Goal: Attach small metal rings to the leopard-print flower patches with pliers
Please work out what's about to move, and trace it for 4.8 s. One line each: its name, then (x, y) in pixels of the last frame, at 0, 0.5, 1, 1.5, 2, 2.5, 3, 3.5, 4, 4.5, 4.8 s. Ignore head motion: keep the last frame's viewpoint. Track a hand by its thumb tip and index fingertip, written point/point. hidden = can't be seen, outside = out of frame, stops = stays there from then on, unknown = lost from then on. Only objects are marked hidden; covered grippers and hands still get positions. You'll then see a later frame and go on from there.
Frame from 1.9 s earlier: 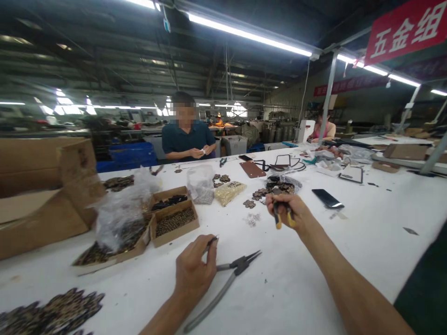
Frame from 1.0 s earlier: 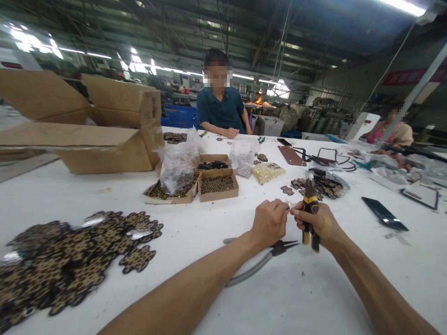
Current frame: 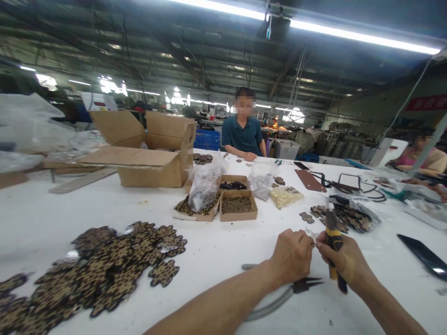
yellow and black handled pliers: (335, 244) (332, 244) (332, 245) (337, 243) (334, 244) (339, 220) (334, 232) (327, 235) stops
small metal ring: (314, 241) (313, 242) (314, 243) (310, 238) (307, 234) (303, 230) (303, 228) (304, 230) (306, 230) (309, 232) (310, 233)
left hand: (312, 249)/(312, 250) (310, 253)/(311, 252) (312, 252)/(311, 251) (310, 244)/(310, 245) (306, 248)/(306, 247) (303, 234)/(304, 235) (303, 232)/(305, 231) (303, 233)/(305, 232) (304, 235)/(306, 234) (306, 237)/(308, 236) (306, 237)/(309, 237)
right hand: (316, 243)/(320, 244) (315, 245)/(318, 245) (315, 244)/(319, 243) (321, 240)/(323, 239) (320, 244)/(320, 243) (329, 226)/(328, 223) (334, 238)/(328, 223) (334, 243)/(323, 220) (334, 243)/(322, 219) (335, 242)/(321, 221) (336, 242)/(322, 223)

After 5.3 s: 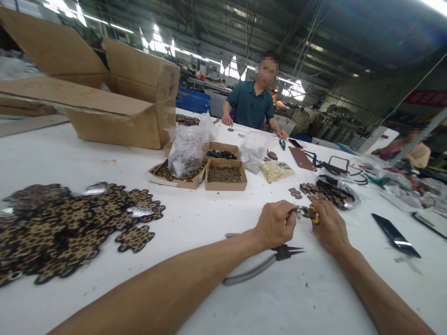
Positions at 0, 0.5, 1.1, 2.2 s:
yellow and black handled pliers: (313, 216) (313, 216) (313, 216) (324, 211)
right hand: (316, 215)/(310, 208) (314, 214)/(310, 210) (313, 214)/(310, 212) (326, 215)/(320, 200)

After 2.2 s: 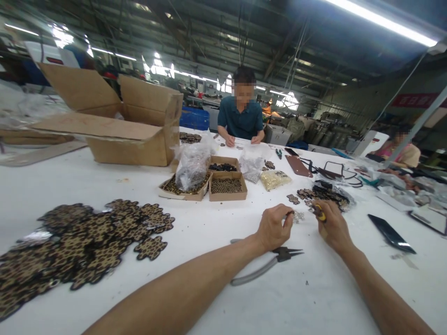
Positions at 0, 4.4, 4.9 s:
yellow and black handled pliers: (319, 214) (334, 237) (331, 236)
right hand: (322, 218)/(314, 203) (349, 249)/(335, 235) (346, 248)/(332, 233)

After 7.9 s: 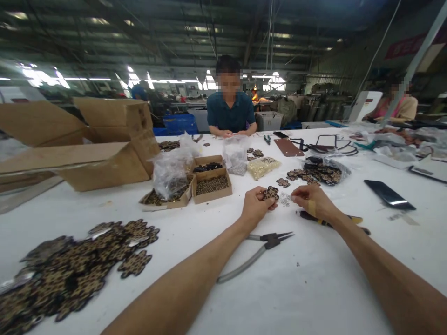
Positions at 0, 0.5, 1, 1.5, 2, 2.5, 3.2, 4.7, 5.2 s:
gray handled needle-nose pliers: (261, 246) (261, 246) (261, 246) (261, 246) (261, 246) (261, 246) (245, 245) (306, 189) (304, 191)
leopard-print flower patch: (270, 195) (266, 197) (268, 212) (268, 215) stops
small metal ring: hidden (284, 205) (284, 203) (280, 204) hidden hidden (278, 217) hidden hidden
left hand: (280, 200)/(273, 196) (275, 202)/(269, 193) (269, 212)/(272, 208) (279, 208)/(281, 205) (270, 202)/(271, 204) (264, 204)/(266, 206) (272, 214)/(270, 213) (247, 205)/(250, 204) (244, 209)/(246, 209)
right hand: (292, 199)/(292, 201) (288, 208)/(288, 210) (285, 203)/(288, 205) (281, 205)/(282, 202) (284, 232)/(281, 220) (290, 244)/(281, 238) (283, 224)/(281, 216) (299, 186)/(295, 183) (297, 193)/(293, 188)

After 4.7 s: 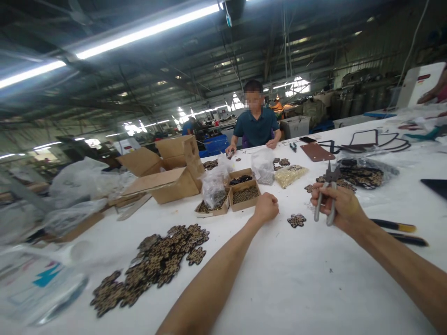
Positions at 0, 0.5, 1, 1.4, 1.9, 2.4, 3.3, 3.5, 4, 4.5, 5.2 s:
gray handled needle-nose pliers: (327, 191) (326, 193) (315, 195) (314, 192) (307, 193) (306, 197) (284, 233) (283, 231) (284, 232) (285, 232) (284, 228)
left hand: (275, 207)/(277, 207) (273, 211)/(275, 211) (268, 210)/(271, 212) (270, 209)/(270, 210) (292, 202)/(292, 207) (286, 202)/(285, 204) (276, 190)/(277, 191) (276, 189)/(277, 190) (275, 190)/(278, 190) stops
right hand: (319, 189)/(317, 186) (318, 195)/(315, 191) (308, 196)/(307, 193) (307, 194)/(307, 191) (301, 203)/(296, 186) (305, 214)/(299, 185) (300, 252)/(273, 224) stops

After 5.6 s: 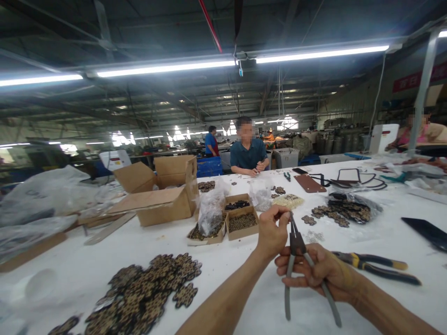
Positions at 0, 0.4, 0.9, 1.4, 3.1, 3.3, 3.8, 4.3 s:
gray handled needle-nose pliers: (301, 260) (300, 259) (300, 259) (301, 261) (325, 238) (332, 240) (336, 247) (335, 248)
left hand: (289, 214)/(293, 215) (290, 216)/(293, 215) (289, 216)/(293, 215) (289, 216)/(293, 216) (333, 277)/(334, 263) (333, 287)/(352, 272) (333, 292)/(360, 281) (334, 293)/(359, 282)
right hand: (320, 288)/(286, 253) (319, 288)/(287, 255) (320, 289)/(286, 256) (318, 290)/(285, 257) (313, 217)/(321, 231) (338, 203)/(327, 212) (337, 208)/(333, 206) (338, 207)/(334, 206)

